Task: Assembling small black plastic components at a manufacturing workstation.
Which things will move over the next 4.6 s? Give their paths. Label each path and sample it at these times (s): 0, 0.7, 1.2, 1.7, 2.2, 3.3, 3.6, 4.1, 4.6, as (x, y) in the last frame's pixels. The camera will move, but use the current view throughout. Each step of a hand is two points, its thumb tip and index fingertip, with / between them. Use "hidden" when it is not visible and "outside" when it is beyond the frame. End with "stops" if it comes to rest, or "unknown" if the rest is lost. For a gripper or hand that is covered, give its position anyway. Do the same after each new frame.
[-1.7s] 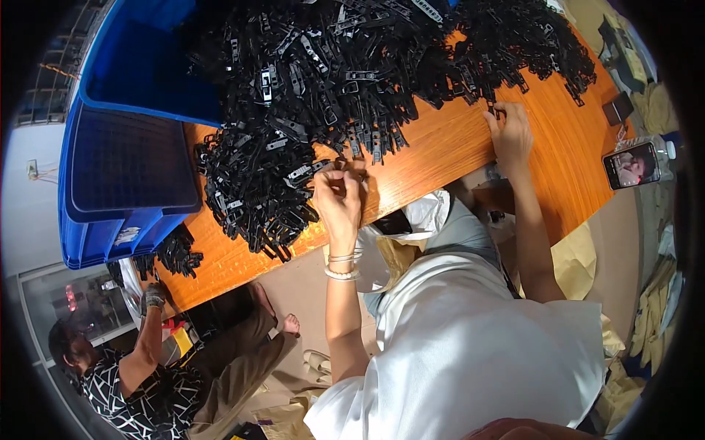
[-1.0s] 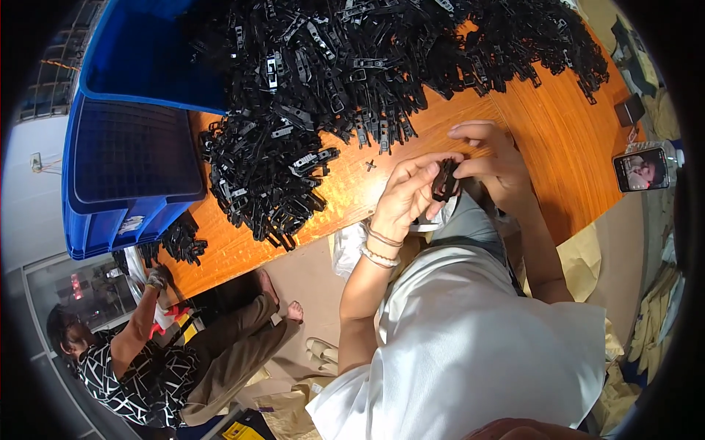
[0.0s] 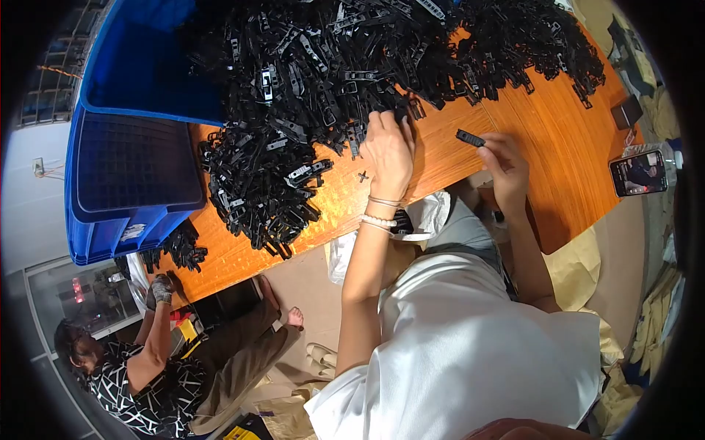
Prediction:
black plastic buckle assembly: (470, 137) (453, 149) (449, 160) (434, 165) (459, 147) (435, 153) (431, 165) (424, 176) hidden
black plastic cover piece: hidden hidden hidden hidden hidden (428, 136) (427, 150) hidden hidden
left hand: (402, 119)/(392, 119) (422, 160)/(419, 163) (426, 167)/(422, 176) (446, 170)/(448, 166) (404, 100)/(401, 100) (413, 141)/(417, 137) (426, 177)/(419, 155) (419, 190)/(418, 172) (305, 180)/(296, 165)
right hand: (485, 149)/(482, 142) (472, 142)/(464, 147) (470, 150)/(463, 155) (458, 167)/(456, 161) (480, 151)/(474, 143) (453, 153)/(448, 139) (457, 153)/(451, 133) (444, 176)/(434, 162) (424, 198)/(418, 194)

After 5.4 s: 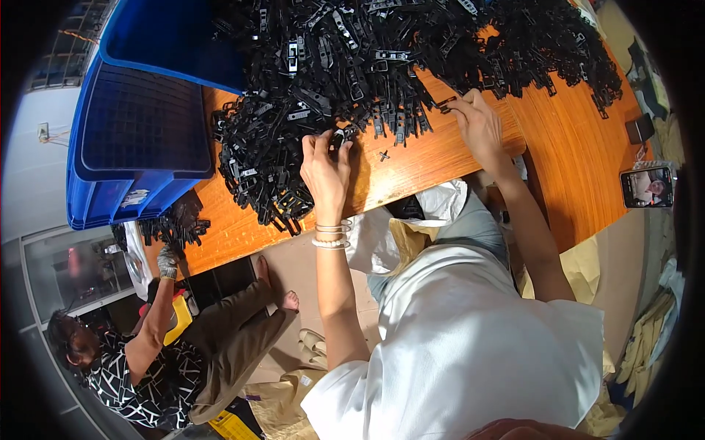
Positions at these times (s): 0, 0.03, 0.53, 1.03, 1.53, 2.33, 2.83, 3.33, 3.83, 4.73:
black plastic buckle assembly: (447, 104) (448, 107) (416, 149) (421, 166) (464, 134) (453, 138) (451, 141) (453, 142) (475, 139) (459, 139)
left hand: (345, 142)/(330, 131) (345, 142)/(330, 132) (420, 161)/(411, 139) (410, 152)/(432, 156) (412, 123)/(405, 122) (436, 148)/(440, 142) (446, 153)/(450, 149) (458, 147)/(459, 152) (419, 73)/(416, 77) (430, 139)/(434, 123)
right hand: (460, 108)/(456, 100) (461, 110)/(456, 102) (438, 154)/(430, 146) (442, 168)/(432, 160) (480, 142)/(476, 140) (472, 134)/(466, 140) (473, 140)/(469, 147) (469, 148)/(465, 138) (491, 144)/(485, 136) (475, 140)/(469, 130)

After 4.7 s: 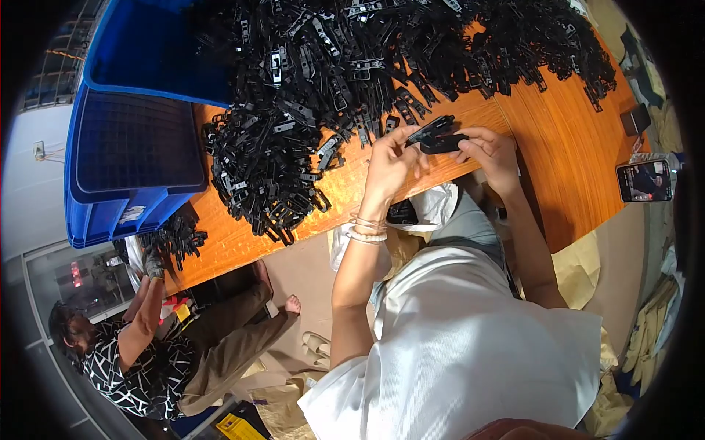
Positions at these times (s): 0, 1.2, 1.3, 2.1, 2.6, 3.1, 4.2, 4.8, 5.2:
black plastic buckle assembly: (444, 143) (444, 131) (445, 130) (449, 146) (440, 152) (435, 160) hidden hidden hidden
black plastic buckle assembly: hidden hidden hidden hidden hidden hidden (430, 129) (406, 184) (411, 185)
left hand: (416, 144)/(419, 127) (418, 134)/(422, 107) (417, 131)/(420, 104) (419, 148)/(420, 124) (439, 166)/(430, 138) (435, 175)/(429, 153) (379, 164)/(361, 144) (386, 168)/(410, 171) (394, 168)/(414, 179)
right hand: (462, 142)/(455, 133) (462, 132)/(454, 123) (462, 131)/(456, 122) (467, 143)/(465, 142) (460, 148)/(460, 137) (457, 155)/(448, 138) (438, 138)/(434, 131) (435, 174)/(419, 173) (433, 179)/(418, 180)

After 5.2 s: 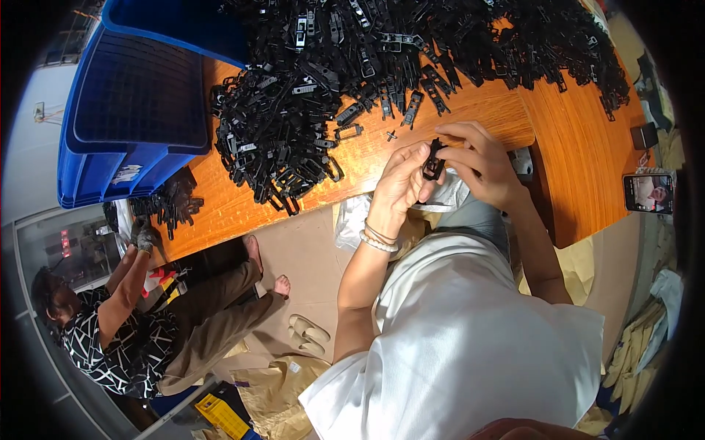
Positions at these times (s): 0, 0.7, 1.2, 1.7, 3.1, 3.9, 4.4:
black plastic buckle assembly: (434, 161) (438, 164) (446, 145) (451, 143) (455, 122) (454, 131) (489, 117)
left hand: (419, 141)/(437, 155) (427, 145)/(444, 152) (445, 146)/(439, 130) (456, 158)/(443, 133) (422, 106)/(443, 110) (465, 132)/(467, 136) (462, 62)/(455, 57)
right hand: (457, 158)/(443, 156) (465, 166)/(453, 158) (455, 171)/(453, 143) (474, 153)/(475, 146) (474, 125)/(469, 125) (473, 135)/(472, 124) (507, 124)/(502, 117)

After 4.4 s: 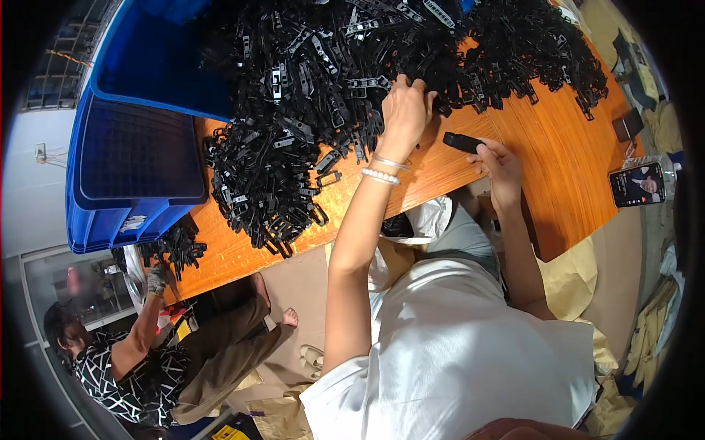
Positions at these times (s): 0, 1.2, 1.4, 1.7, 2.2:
left hand: (430, 93)/(423, 89) (469, 44)/(472, 36) (469, 35)/(468, 30) (471, 35)/(465, 32) (448, 92)/(458, 91)
right hand: (481, 148)/(476, 141) (479, 146)/(479, 137) (478, 149)/(477, 139) (477, 149)/(477, 140) (493, 136)/(488, 120)

